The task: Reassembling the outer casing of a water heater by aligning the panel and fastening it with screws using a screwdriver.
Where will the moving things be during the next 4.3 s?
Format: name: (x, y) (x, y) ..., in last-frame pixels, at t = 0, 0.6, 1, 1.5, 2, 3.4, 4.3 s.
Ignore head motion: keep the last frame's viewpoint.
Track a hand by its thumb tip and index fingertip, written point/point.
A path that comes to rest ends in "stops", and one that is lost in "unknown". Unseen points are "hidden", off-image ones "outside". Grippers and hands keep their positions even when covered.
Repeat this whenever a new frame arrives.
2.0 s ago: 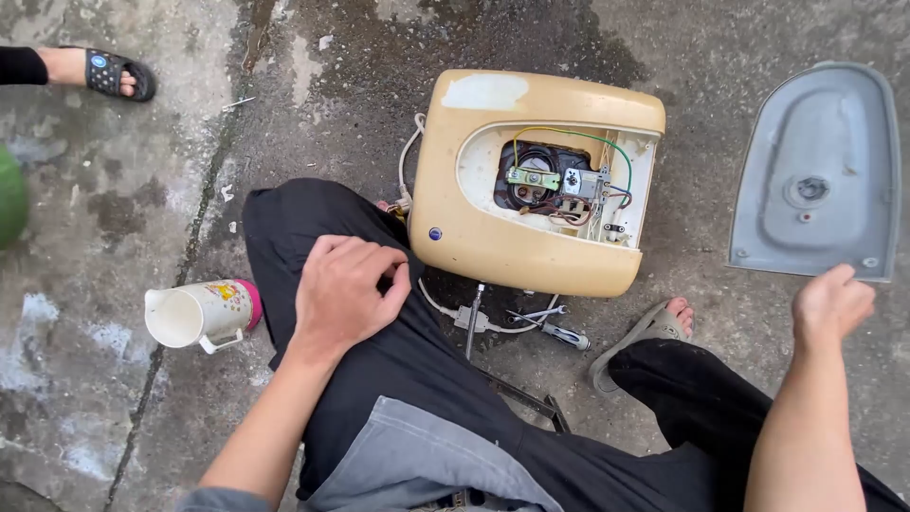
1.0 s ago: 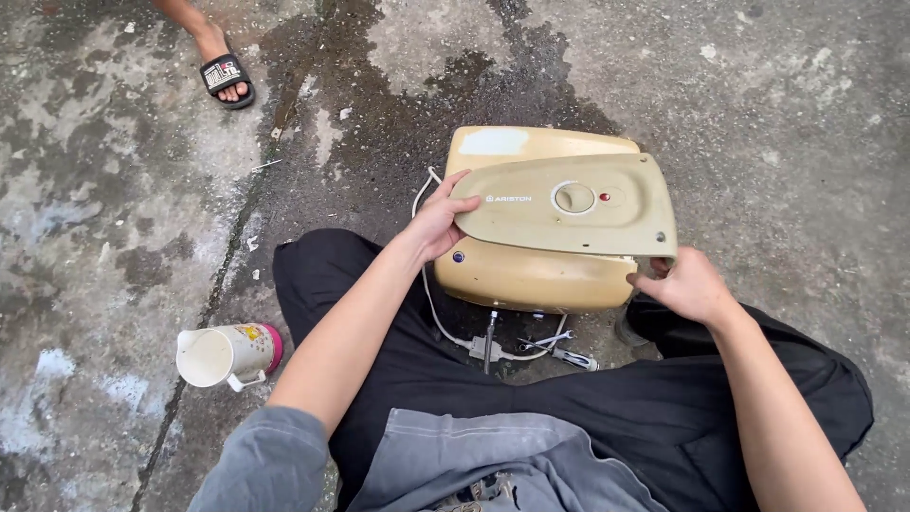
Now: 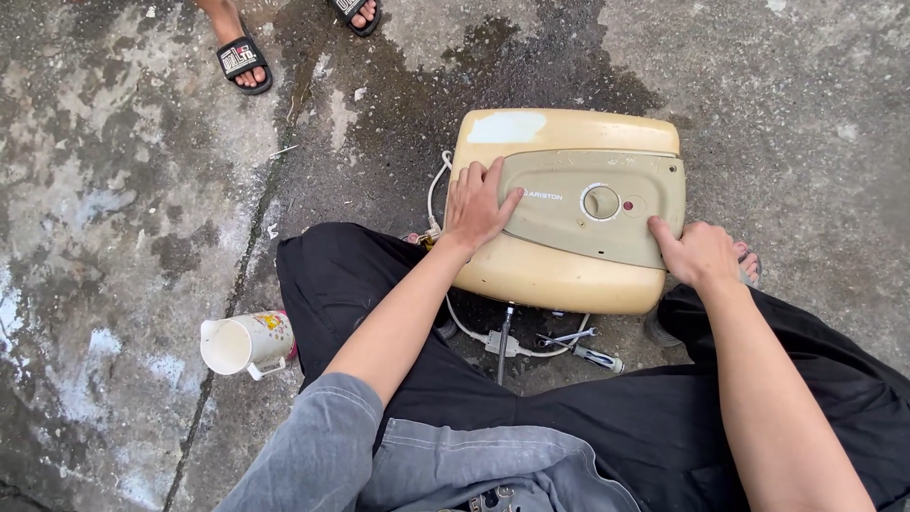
left hand: (520, 192)/(502, 163) (520, 190)/(501, 159) (523, 195)/(502, 159) (542, 207)/(532, 160) (546, 208)/(540, 161) (633, 208)/(624, 151) (528, 178)/(508, 185)
right hand: (653, 222)/(674, 257) (654, 219)/(673, 250) (652, 218)/(680, 243) (652, 214)/(676, 247) (655, 220)/(681, 248) (652, 214)/(675, 246) (655, 217)/(680, 240)

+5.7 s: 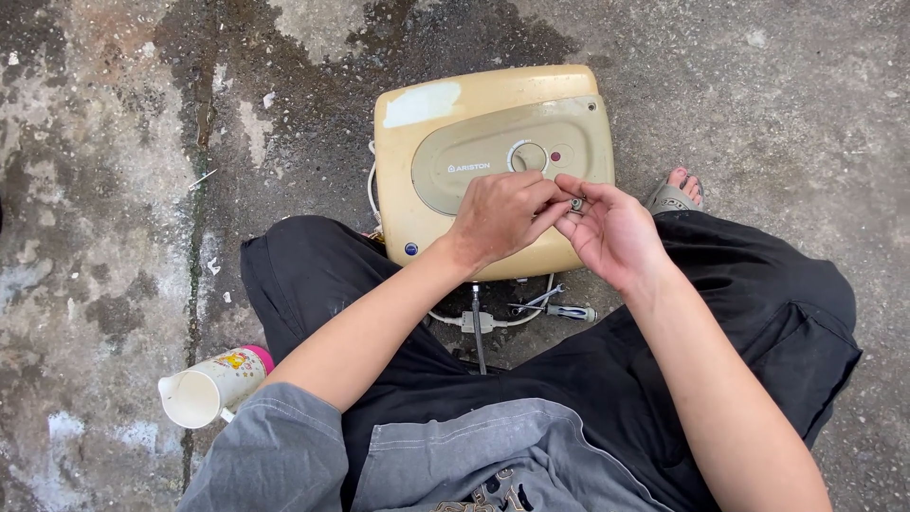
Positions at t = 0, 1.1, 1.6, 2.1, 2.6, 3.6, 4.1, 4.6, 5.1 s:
small metal screw: hidden hidden (617, 240) (578, 99) (588, 101) hidden hidden (588, 103) (588, 103)
small metal screw: (576, 206) (591, 226) (637, 252) hidden hidden hidden hidden hidden hidden
left hand: (563, 204)/(554, 204) (582, 229)/(577, 221) (611, 240)/(610, 244) (569, 90)/(556, 105) (571, 100)/(571, 98) (583, 107)/(578, 107) (594, 99)/(582, 105) (568, 138)/(577, 131) (552, 320)/(575, 305)
right hand: (585, 185)/(559, 178) (596, 210)/(581, 212) (637, 234)/(628, 242) (640, 171)/(644, 210) (580, 134)/(620, 154) (582, 129)/(620, 150) (581, 131)/(619, 151) stops

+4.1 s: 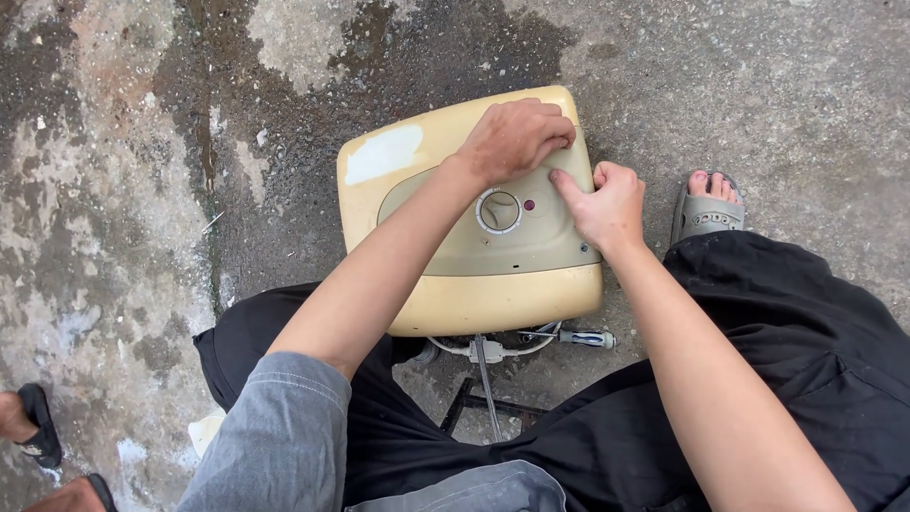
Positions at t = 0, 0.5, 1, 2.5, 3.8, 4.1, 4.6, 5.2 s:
gray and navy screwdriver: (583, 337) (583, 337) (583, 337) (498, 139) (528, 116) (526, 97) (523, 73) (486, 117)
left hand: (570, 137)/(559, 142) (530, 203)/(540, 194) (563, 353)/(589, 336) (544, 139)/(541, 137) (566, 119)/(557, 113) (562, 108)/(547, 106) (563, 97)/(544, 87) (537, 121)/(522, 107)
right hand: (559, 174)/(604, 197) (556, 169)/(610, 192) (554, 167)/(605, 188) (561, 168)/(607, 192) (557, 167)/(603, 192) (557, 167)/(603, 192) (574, 164)/(589, 195) (647, 231)/(626, 236)

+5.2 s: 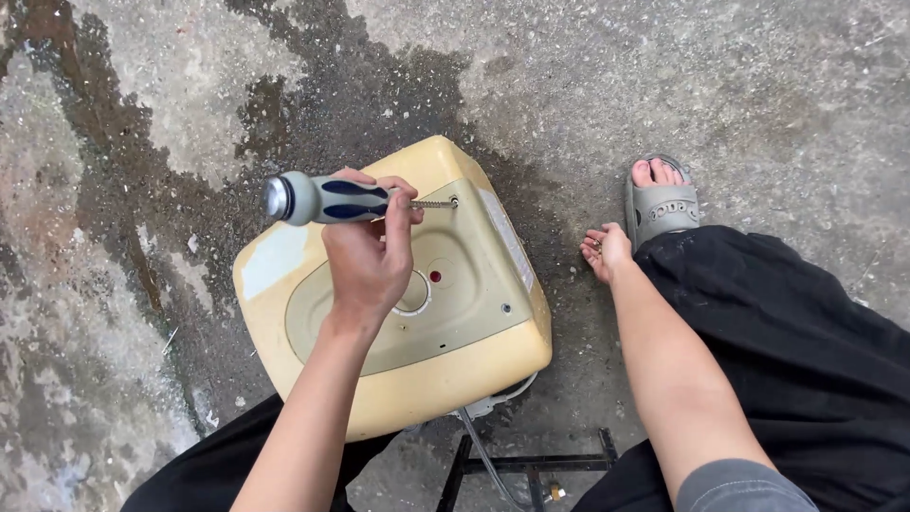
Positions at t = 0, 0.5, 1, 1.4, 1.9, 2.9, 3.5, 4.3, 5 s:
gray and navy screwdriver: (353, 199) (365, 184) (367, 174) (365, 180) (368, 177) (413, 167) (411, 151) (406, 163) (429, 145)
left hand: (400, 194)/(382, 182) (409, 181)/(393, 168) (406, 178)/(395, 163) (396, 183)/(385, 166) (396, 187)/(395, 178) (458, 175)/(427, 105) (443, 184)/(417, 151) (434, 206)/(407, 154) (434, 188)/(418, 144)
right hand: (606, 223)/(588, 232) (628, 209)/(602, 230) (544, 169)/(543, 147) (494, 204)/(460, 187) (493, 198)/(461, 182) (427, 203)/(343, 129) (412, 178)/(373, 125) (412, 156)/(400, 128) (408, 167)/(410, 126)

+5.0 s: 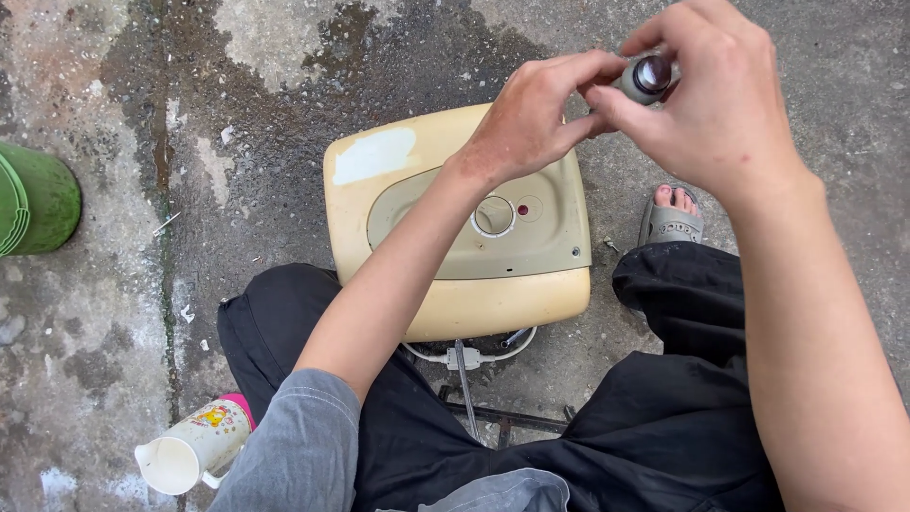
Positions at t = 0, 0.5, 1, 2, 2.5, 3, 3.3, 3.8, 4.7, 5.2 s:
gray and navy screwdriver: (633, 85) (615, 87) (610, 78) (612, 84) (631, 83) (614, 79) (608, 86) (572, 89) (580, 114) (567, 96)
left hand: (612, 123)/(622, 83) (608, 120)/(616, 62) (607, 114)/(604, 69) (618, 124)/(611, 86) (620, 122)/(611, 88) (615, 117)/(610, 82) (618, 135)/(612, 96) (591, 113)/(588, 58) (594, 140)/(598, 101) (586, 122)/(579, 78)
right hand: (604, 99)/(629, 65) (596, 102)/(602, 54) (588, 90)/(612, 62) (595, 72)/(631, 76) (603, 89)/(643, 65) (589, 80)/(632, 68) (597, 96)/(618, 75) (555, 206)/(573, 192) (560, 216)/(563, 198) (541, 224)/(564, 152)

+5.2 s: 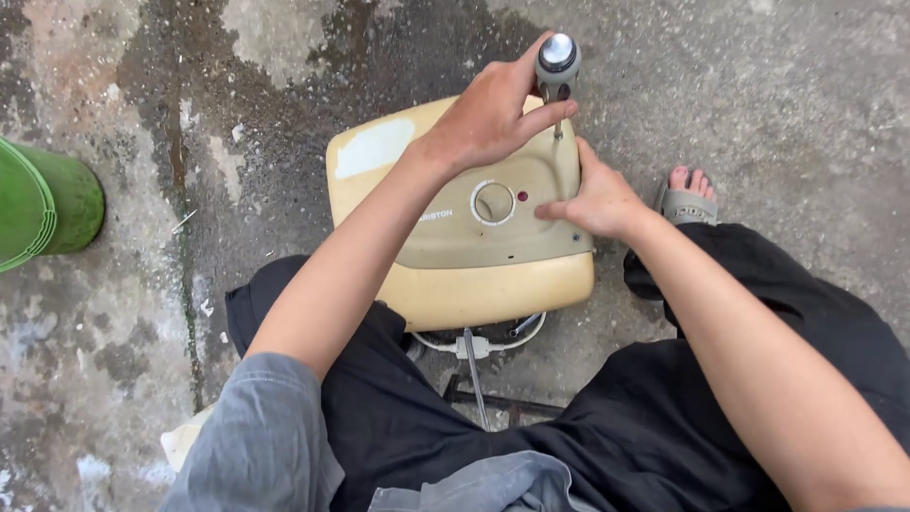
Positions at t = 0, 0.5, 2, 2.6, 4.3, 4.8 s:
gray and navy screwdriver: (557, 77) (553, 67) (561, 67) (581, 100) hidden (560, 116)
left hand: (577, 102)/(570, 57) (567, 94)/(549, 76) (574, 96)/(566, 55) (613, 102)/(579, 82) unknown
right hand: (539, 207)/(563, 135) (556, 180)/(565, 169) (537, 184)/(578, 188) (537, 185)/(578, 179) (540, 182)/(574, 160) (533, 184)/(567, 179)

